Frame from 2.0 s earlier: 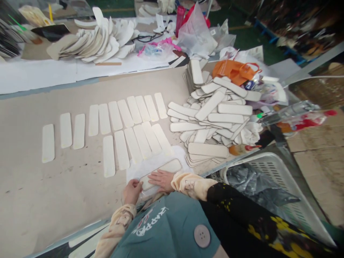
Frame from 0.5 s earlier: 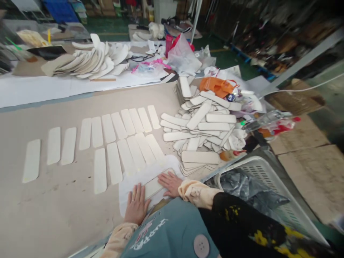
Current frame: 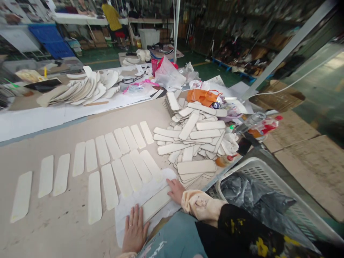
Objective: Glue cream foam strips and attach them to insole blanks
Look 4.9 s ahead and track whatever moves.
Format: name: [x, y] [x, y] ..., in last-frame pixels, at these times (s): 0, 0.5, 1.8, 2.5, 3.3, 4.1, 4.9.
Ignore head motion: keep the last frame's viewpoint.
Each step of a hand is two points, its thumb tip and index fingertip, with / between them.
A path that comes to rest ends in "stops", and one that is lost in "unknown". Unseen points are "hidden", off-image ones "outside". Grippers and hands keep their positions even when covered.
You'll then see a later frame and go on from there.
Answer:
insole blank with cream foam attached: [156, 204] [186, 131] [202, 117] stops
cream foam strip: [95, 197] [95, 197] [86, 199] [122, 232] [146, 220] [149, 218] [149, 218]
beige insole blank: [197, 167] [197, 167] [132, 226] [136, 220] stops
left hand: [146, 222]/[142, 209] [128, 219]/[126, 211] [89, 226]/[89, 228] [83, 257]/outside [120, 232]/[118, 242] [122, 235]/[124, 238] [121, 235]/[120, 231]

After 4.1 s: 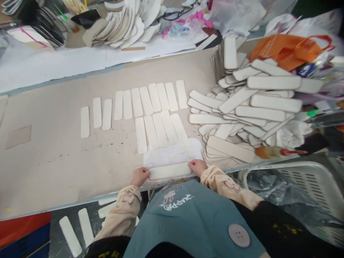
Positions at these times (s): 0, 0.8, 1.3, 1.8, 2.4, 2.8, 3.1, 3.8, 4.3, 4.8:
cream foam strip: [169, 171] [169, 171] [169, 171] [169, 171] [169, 171] [171, 169] [175, 164] stops
beige insole blank: [176, 173] [176, 173] [176, 173] [176, 173] [176, 173] [176, 173] [176, 173] [176, 173] [182, 165] [179, 164]
left hand: [147, 174]/[148, 175] [147, 173]/[146, 170] [150, 174]/[145, 172] [150, 173]/[145, 172] [150, 174]/[147, 171] [151, 173]/[148, 173] [156, 167]/[153, 167] [156, 164]/[155, 165] [156, 164]/[154, 164] [161, 162]/[162, 159]
right hand: [190, 164]/[190, 166] [190, 165]/[190, 167] [190, 164]/[190, 166] [190, 164]/[190, 166] [189, 165]/[191, 163] [189, 164]/[191, 164] [193, 156]/[195, 152] [193, 153]/[194, 149] [193, 153]/[194, 149] [184, 156]/[182, 154]

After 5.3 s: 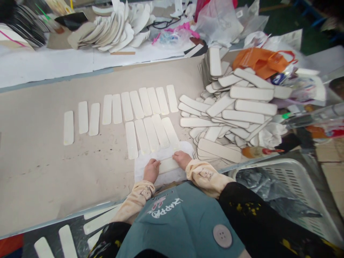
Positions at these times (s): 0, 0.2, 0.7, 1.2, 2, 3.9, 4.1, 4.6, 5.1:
cream foam strip: [167, 166] [168, 165] [167, 166] [166, 165] [167, 165] [249, 112] stops
beige insole blank: [167, 166] [168, 165] [169, 164] [169, 164] [167, 166] [249, 112] stops
beige insole blank: [219, 150] [219, 150] [219, 150] [219, 150] [219, 150] [219, 150] [213, 148] [211, 148] [173, 172]
left hand: [159, 164]/[161, 164] [157, 164]/[159, 161] [160, 180]/[159, 168] [161, 180]/[158, 168] [162, 181]/[160, 168] [148, 175]/[148, 171] [134, 167]/[134, 166] [134, 161]/[134, 163] [133, 159]/[133, 160]
right hand: [175, 159]/[174, 160] [174, 158]/[173, 159] [167, 179]/[162, 165] [176, 174]/[173, 160] [180, 171]/[176, 159] [226, 143]/[228, 138] [219, 152]/[219, 144] [216, 152]/[216, 144] [177, 166]/[173, 165]

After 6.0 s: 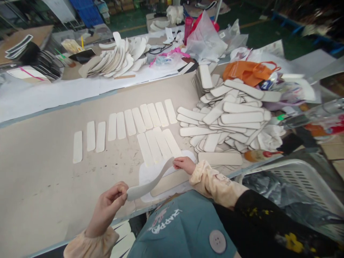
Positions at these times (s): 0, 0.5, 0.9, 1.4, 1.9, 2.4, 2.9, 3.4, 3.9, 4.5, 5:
cream foam strip: [152, 183] [169, 185] [171, 181] [159, 179] [164, 185] [167, 184] [169, 177] stops
beige insole blank: [170, 183] [170, 183] [170, 183] [178, 175] [169, 175] [169, 175] [169, 175] [169, 175] [169, 175] [169, 177] [169, 178]
left hand: [127, 194]/[124, 200] [150, 190]/[149, 195] [157, 182]/[156, 186] [147, 182]/[150, 182] [148, 187]/[152, 186] [146, 186]/[146, 189] [148, 184]/[148, 186] stops
right hand: [172, 162]/[171, 164] [188, 175]/[189, 177] [189, 177]/[188, 176] [187, 173]/[185, 174] [181, 171]/[179, 174] [186, 176]/[186, 173] [187, 171]/[189, 170] stops

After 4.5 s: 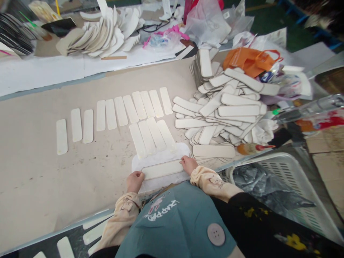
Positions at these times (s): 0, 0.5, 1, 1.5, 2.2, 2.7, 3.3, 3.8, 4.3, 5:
cream foam strip: [162, 170] [162, 170] [162, 170] [161, 170] [160, 171] [159, 171] [158, 169] [162, 169] [175, 153] [252, 101]
beige insole blank: [162, 170] [162, 170] [162, 170] [162, 170] [159, 171] [158, 171] [158, 169] [162, 169] [176, 154] [252, 102]
beige insole blank: [214, 151] [214, 151] [214, 151] [214, 151] [214, 151] [214, 151] [214, 151] [214, 151] [214, 151] [206, 150]
left hand: [142, 175]/[143, 176] [142, 176]/[143, 177] [142, 175]/[143, 176] [143, 175]/[143, 176] [135, 178]/[136, 176] [170, 180]/[167, 166] [152, 182]/[148, 170] [151, 182]/[148, 171] [147, 179]/[144, 170] [144, 163]/[143, 162]
right hand: [181, 162]/[181, 160] [181, 162]/[182, 160] [181, 161]/[182, 160] [164, 181]/[159, 168] [175, 180]/[169, 167] [174, 179]/[169, 167] [168, 184]/[160, 172] [174, 176]/[173, 160] [191, 151]/[190, 150] [212, 154]/[210, 145]

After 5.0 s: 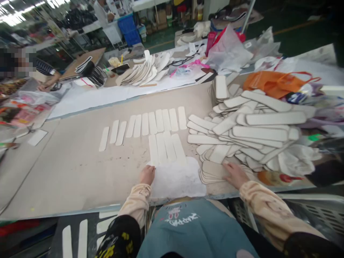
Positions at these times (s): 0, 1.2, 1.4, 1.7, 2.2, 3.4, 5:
cream foam strip: [154, 150] [139, 166] [143, 173] [149, 183] [167, 180] [163, 177] hidden
beige insole blank: [217, 169] [162, 176] [162, 176] [162, 176] [162, 176] hidden hidden
left hand: [154, 169]/[155, 168] [126, 173]/[127, 175] [121, 183]/[119, 187] [124, 187]/[120, 192] [148, 179]/[147, 183] [150, 179]/[150, 179] [140, 183]/[140, 180]
right hand: [224, 175]/[222, 165] [170, 164]/[170, 155] [168, 161]/[169, 152] [170, 163]/[169, 162] [186, 180]/[188, 182] [170, 169]/[170, 167] unknown

